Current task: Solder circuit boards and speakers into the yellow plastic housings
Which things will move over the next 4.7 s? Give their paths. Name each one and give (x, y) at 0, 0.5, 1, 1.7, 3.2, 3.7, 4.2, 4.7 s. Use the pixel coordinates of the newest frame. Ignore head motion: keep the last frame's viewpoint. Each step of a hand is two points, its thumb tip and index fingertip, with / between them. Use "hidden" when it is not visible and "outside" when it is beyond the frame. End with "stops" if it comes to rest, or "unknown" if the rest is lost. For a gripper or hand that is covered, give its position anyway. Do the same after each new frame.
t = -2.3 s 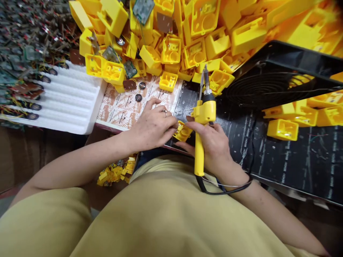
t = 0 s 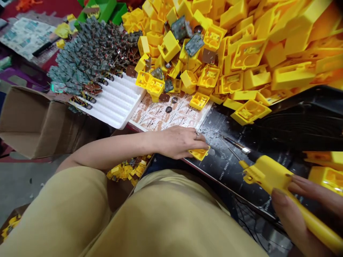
yellow soldering gun: hidden hidden (304, 173) (247, 129) (225, 140) (205, 134) (208, 138) (211, 139)
yellow housing with wired board: (155, 86) (176, 108) (207, 140) (203, 141) (199, 151) (194, 149) stops
yellow housing with wired board: hidden hidden (192, 122) (228, 122) stops
left hand: (187, 157)/(203, 152) (178, 96)/(174, 99) (200, 146)/(197, 150) (192, 138)/(192, 140) (186, 145)/(185, 147) (184, 149)/(185, 153) stops

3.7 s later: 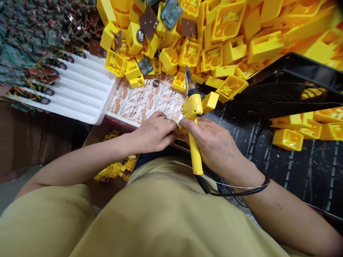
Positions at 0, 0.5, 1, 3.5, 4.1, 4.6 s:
yellow soldering gun: (193, 116) (196, 120) (199, 120) (292, 149) (230, 87) (248, 125)
yellow housing with wired board: (183, 133) (182, 132) (183, 133) (195, 135) (180, 128) (180, 128)
yellow housing with wired board: (210, 101) (210, 101) (210, 101) (210, 101) (207, 108) (214, 128)
left hand: (174, 134)/(174, 138) (174, 135)/(173, 139) (173, 133)/(174, 137) (181, 133)/(179, 131) (184, 91)/(181, 88) (204, 118)/(206, 122)
right hand: (189, 132)/(180, 126) (190, 135)/(180, 127) (192, 136)/(185, 127) (246, 167)/(274, 138) (207, 111)/(211, 97) (215, 145)/(226, 129)

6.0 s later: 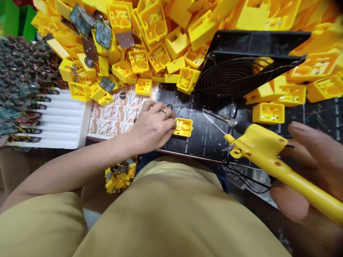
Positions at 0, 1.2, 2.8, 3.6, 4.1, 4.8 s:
yellow soldering gun: (263, 151) (235, 156) hidden hidden hidden (203, 123)
yellow housing with wired board: (183, 128) (185, 128) (183, 128) (105, 170) hidden hidden
left hand: (175, 127)/(170, 128) (174, 128)/(168, 129) (173, 123)/(170, 128) (117, 165)/(128, 161) (105, 90)/(99, 87) (148, 128)/(157, 130)
right hand: (264, 187)/(290, 134) (236, 166)/(238, 159) unknown

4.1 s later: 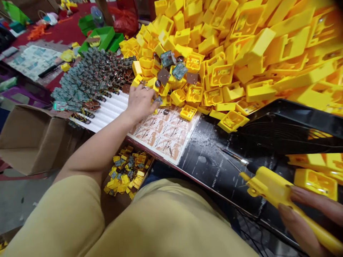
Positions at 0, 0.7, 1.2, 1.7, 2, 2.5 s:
yellow soldering gun: hidden (254, 166) (205, 152) (226, 143) (219, 145) (223, 148)
yellow housing with wired board: hidden (199, 168) (186, 161) (199, 155) stops
left hand: (159, 103)/(154, 99) (190, 148)/(196, 153) (182, 140)/(189, 143) (183, 144)/(185, 144) (178, 157)/(181, 153) (190, 151)/(191, 155)

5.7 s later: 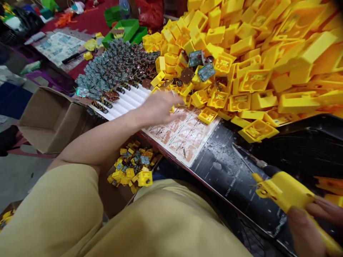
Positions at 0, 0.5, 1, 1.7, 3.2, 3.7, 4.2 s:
yellow soldering gun: hidden hidden (307, 190) (254, 153) hidden (268, 218) (279, 224)
yellow housing with wired board: hidden (170, 104) (222, 153) (229, 158) (220, 162) stops
left hand: (181, 121)/(179, 111) (188, 86)/(179, 88) (201, 162)/(194, 166) (212, 149)/(212, 150) (207, 155)/(205, 157) stops

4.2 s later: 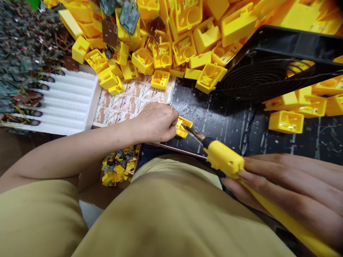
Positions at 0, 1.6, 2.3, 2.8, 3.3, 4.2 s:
yellow soldering gun: (230, 164) (244, 136) (224, 127) (211, 121) (192, 124) (202, 120)
yellow housing with wired board: (183, 126) (102, 176) hidden hidden hidden hidden
yellow housing with wired board: hidden hidden (164, 109) (172, 142) (176, 140) (182, 139)
yellow housing with speaker: hidden hidden (161, 94) (170, 107) stops
left hand: (171, 127)/(168, 128) (136, 107)/(141, 97) (171, 78)/(165, 56) (152, 121)/(150, 124) (160, 136)/(161, 131) (170, 140)/(172, 140)
right hand: (226, 180)/(229, 178) (239, 141)/(262, 125) unknown

